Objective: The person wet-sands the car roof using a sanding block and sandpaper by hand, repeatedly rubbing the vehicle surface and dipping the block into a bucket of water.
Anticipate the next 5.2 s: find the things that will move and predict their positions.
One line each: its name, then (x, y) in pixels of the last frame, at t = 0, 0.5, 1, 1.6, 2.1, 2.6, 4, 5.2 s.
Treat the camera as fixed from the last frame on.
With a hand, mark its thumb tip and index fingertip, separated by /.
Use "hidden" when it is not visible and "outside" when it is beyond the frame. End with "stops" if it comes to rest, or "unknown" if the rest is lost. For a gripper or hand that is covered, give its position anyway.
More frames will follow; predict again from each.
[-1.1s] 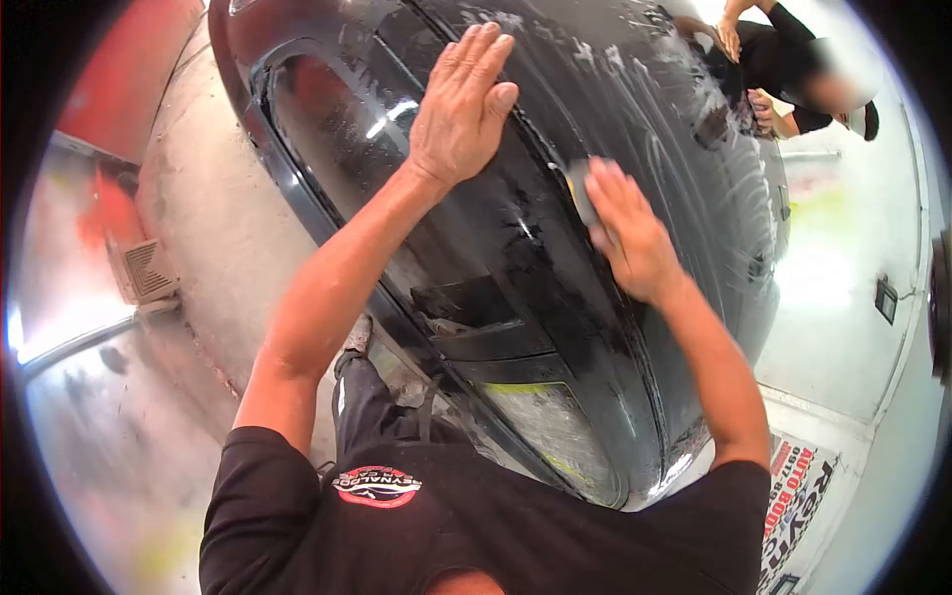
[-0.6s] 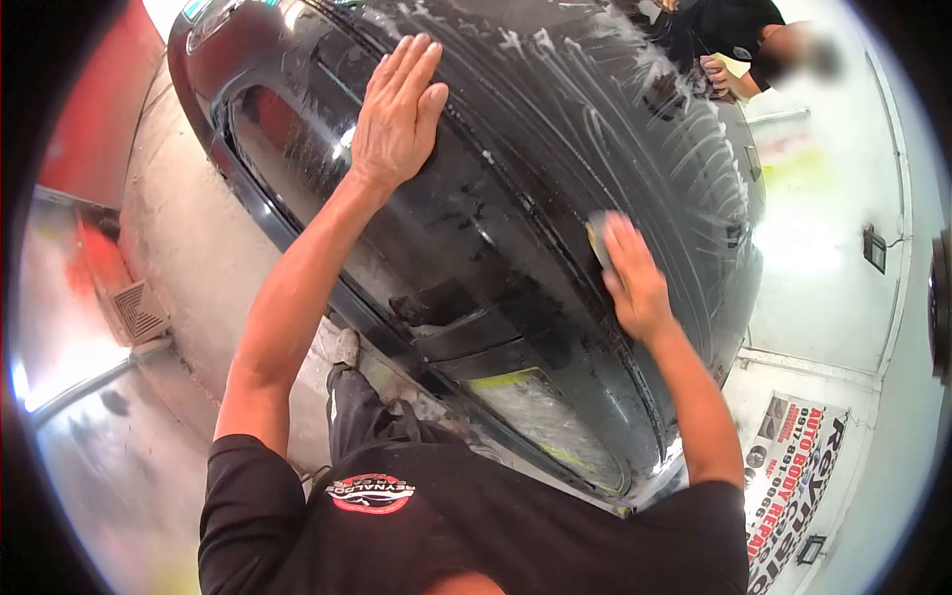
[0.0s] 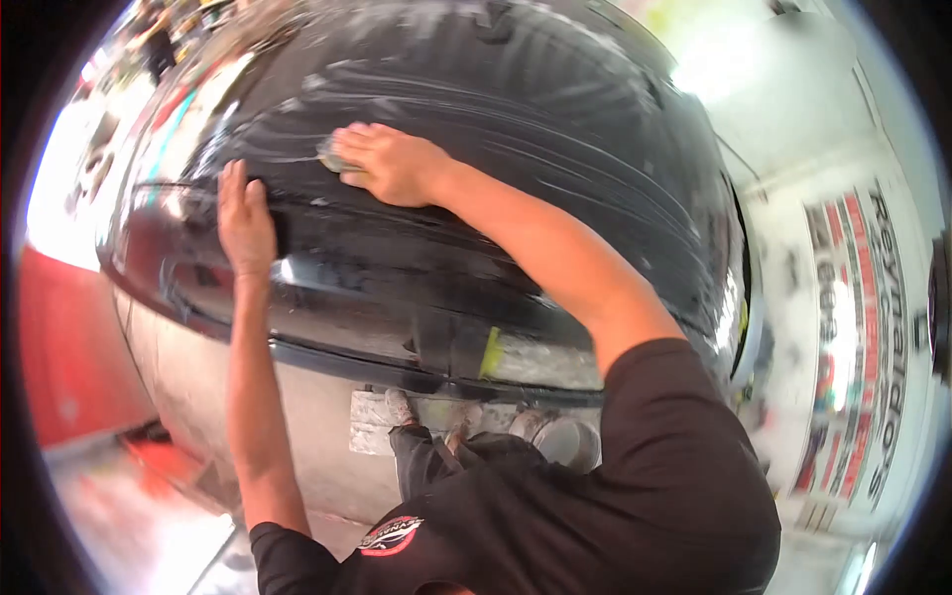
sanding block wrapped in gray sandpaper: (341, 153) (707, 270) (720, 271) (666, 441) (699, 393) (597, 240) (663, 299) (713, 292)
left hand: (252, 181)/(241, 160) (560, 205)/(530, 145) (631, 305)/(636, 255) (546, 293)/(576, 256) (703, 390)/(694, 351) (579, 237)/(627, 227) (652, 296)/(676, 304) (706, 295)/(720, 295)
right hand: (347, 181)/(340, 145) (707, 265)/(698, 252) (732, 277)/(722, 264) (681, 447)/(673, 437) (698, 401)/(699, 379) (695, 299)/(707, 289) (700, 314)/(700, 304) (716, 343)/(722, 333)

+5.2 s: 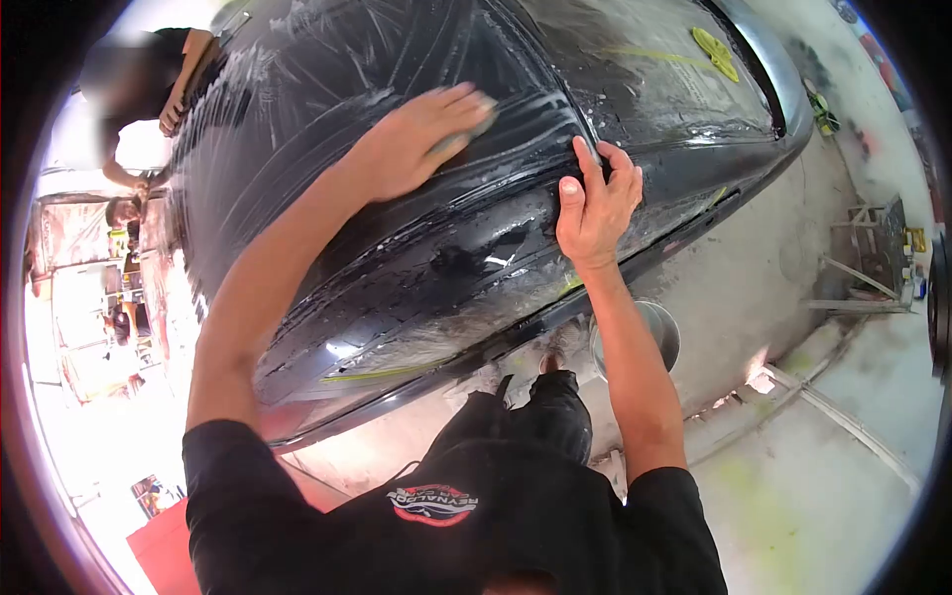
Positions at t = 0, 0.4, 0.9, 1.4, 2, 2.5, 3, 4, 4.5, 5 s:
sanding block wrapped in gray sandpaper: (467, 123) (305, 210) (465, 115) (544, 118) (514, 164) (519, 173) (553, 129) (284, 235) (385, 155) (498, 124)
left hand: (459, 140)/(489, 110) (303, 218)/(324, 184) (455, 130)/(484, 106) (539, 131)/(569, 111) (506, 178)/(543, 155) (493, 185)/(540, 169) (547, 145)/(575, 126) (292, 249)/(294, 211) (373, 169)/(395, 140) (493, 138)/(511, 106)

